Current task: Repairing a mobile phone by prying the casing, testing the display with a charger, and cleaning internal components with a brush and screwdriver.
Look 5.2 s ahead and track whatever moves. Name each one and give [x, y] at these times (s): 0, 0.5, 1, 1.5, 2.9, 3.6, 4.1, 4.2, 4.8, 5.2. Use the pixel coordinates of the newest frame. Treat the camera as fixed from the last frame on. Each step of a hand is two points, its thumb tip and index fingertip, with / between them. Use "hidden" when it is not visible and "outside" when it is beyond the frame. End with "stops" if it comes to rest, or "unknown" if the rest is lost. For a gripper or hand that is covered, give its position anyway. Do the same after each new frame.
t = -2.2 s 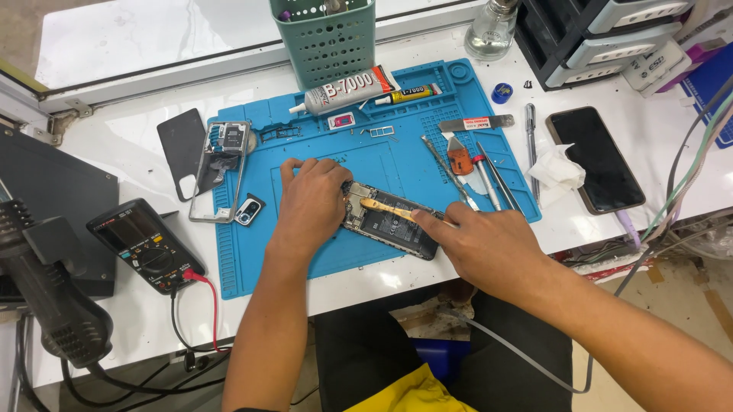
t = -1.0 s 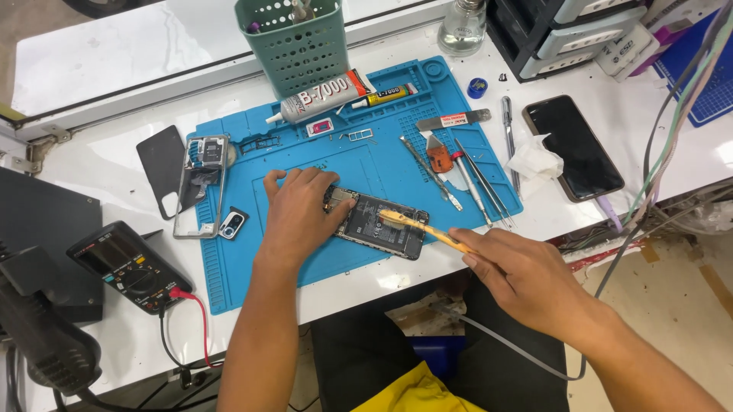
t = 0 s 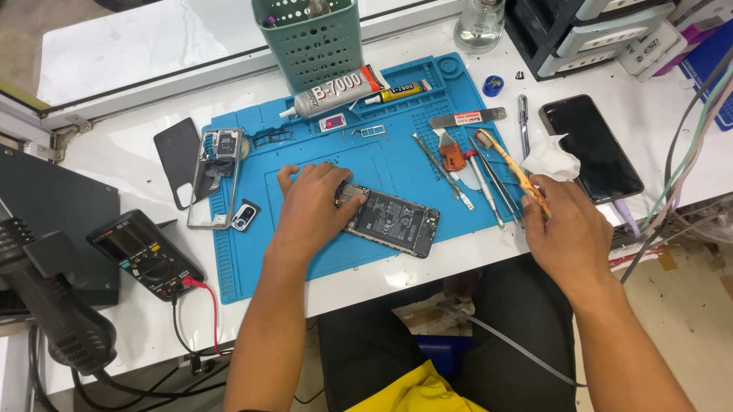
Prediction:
opened phone with exposed battery: [387, 220] [387, 221] [386, 219] [388, 220] [381, 208] [386, 162] [370, 152] [371, 152] [382, 158] [400, 209]
left hand: [361, 198]/[351, 180] [361, 199]/[352, 180] [356, 189]/[350, 172] [351, 186]/[353, 175] [333, 163]/[324, 134] [376, 164]/[382, 195] [371, 154]/[378, 185] [369, 154]/[377, 183] [374, 162]/[382, 170] [408, 253]/[401, 176]
right hand: [533, 201]/[534, 180] [529, 206]/[531, 183] [531, 210]/[532, 186] [529, 210]/[535, 184] [381, 238]/[397, 200] [408, 184]/[395, 173] [415, 188]/[398, 178] [419, 187]/[401, 179] [416, 187]/[401, 172] [429, 189]/[409, 188]

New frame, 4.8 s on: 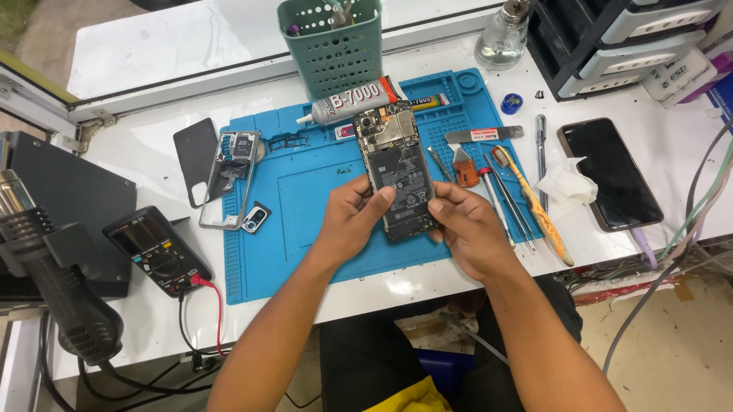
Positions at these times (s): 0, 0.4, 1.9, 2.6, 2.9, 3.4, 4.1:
opened phone with exposed battery: [397, 171] [412, 222] [388, 225] stops
silver screwdriver with red cap: [496, 203] [496, 203] [497, 165] [453, 195] [450, 199] [439, 206] [461, 192]
left hand: [390, 175]/[397, 183] [417, 268]/[416, 190] [404, 262]/[393, 204] [403, 261]/[397, 204] [404, 262]/[397, 205] [405, 261]/[399, 205] [413, 236]/[419, 218]
right hand: [430, 202]/[416, 185] [442, 205]/[422, 202] [510, 182]/[503, 189] [448, 207]/[474, 153] [446, 210]/[465, 157] [436, 214]/[432, 180] [443, 210]/[453, 164]

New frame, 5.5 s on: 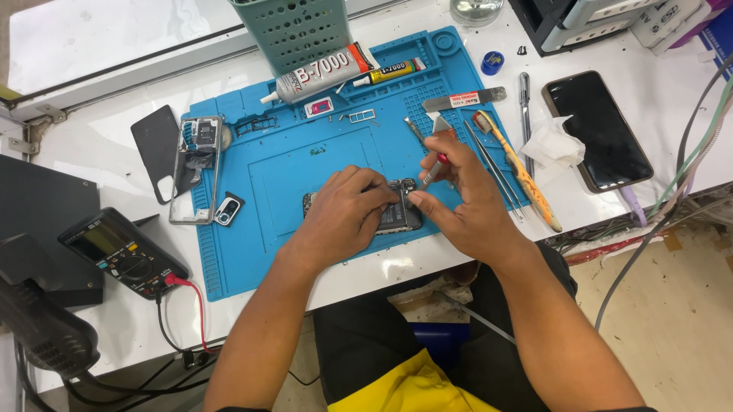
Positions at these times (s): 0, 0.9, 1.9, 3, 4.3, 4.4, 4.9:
silver screwdriver with red cap: [432, 173] [428, 177] [437, 177] [455, 168] [460, 167] stops
left hand: [381, 203]/[392, 203] [386, 205]/[392, 206] [396, 211]/[398, 205] [392, 202]/[393, 199] [381, 143]/[378, 135] [382, 143]/[381, 135] [397, 150]/[402, 137]
right hand: [420, 192]/[429, 142] [421, 191]/[429, 144] [430, 187]/[445, 137] [449, 171]/[480, 120] [455, 169]/[499, 120] [454, 169]/[497, 122] [453, 167]/[504, 118]

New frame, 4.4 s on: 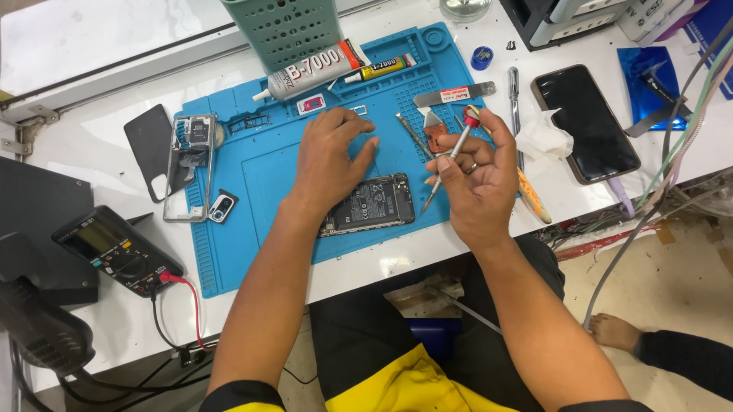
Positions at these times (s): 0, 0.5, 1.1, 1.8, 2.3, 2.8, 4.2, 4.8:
silver screwdriver with red cap: [449, 161] [452, 158] [448, 158] [452, 159] [448, 163] [454, 166] [449, 203] [446, 194]
small black phone speaker cover: [403, 197] [403, 197] [403, 197] [406, 198] [405, 201] [406, 204] [389, 146] [394, 142]
left hand: [374, 138]/[372, 130] [388, 144]/[393, 132] [390, 149]/[394, 135] [397, 203]/[402, 190] [399, 225]/[403, 189] [402, 227]/[403, 191] [377, 145]/[378, 137] [372, 134]/[388, 109]
right hand: [444, 162]/[484, 115] [443, 160]/[491, 111] [441, 157]/[481, 110] [446, 158]/[486, 112] [441, 161]/[480, 113] [445, 166]/[483, 117] [447, 201]/[435, 185] [447, 197]/[436, 182]

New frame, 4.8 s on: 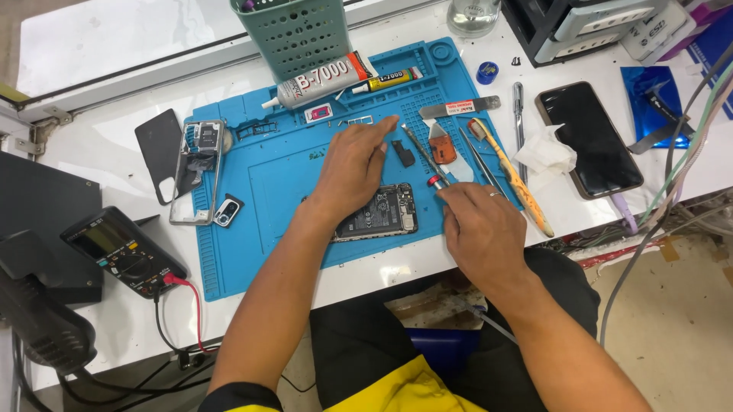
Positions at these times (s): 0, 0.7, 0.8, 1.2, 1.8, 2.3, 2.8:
opened phone with exposed battery: [362, 214] [362, 216] [359, 216] [353, 216] [372, 169] [371, 148] [369, 149]
silver screwdriver with red cap: [450, 206] hidden hidden hidden [466, 259] stops
left hand: [378, 144]/[395, 121] [364, 143]/[369, 125] [354, 136]/[360, 118] [339, 126]/[341, 107] [260, 96]/[268, 85] [390, 148]/[409, 118] [385, 153]/[400, 120]
right hand: [451, 208]/[440, 194] [388, 242]/[375, 188] [378, 241]/[367, 191] [377, 243]/[363, 186] [384, 214]/[385, 158] [387, 201]/[391, 137] [408, 196]/[393, 171]

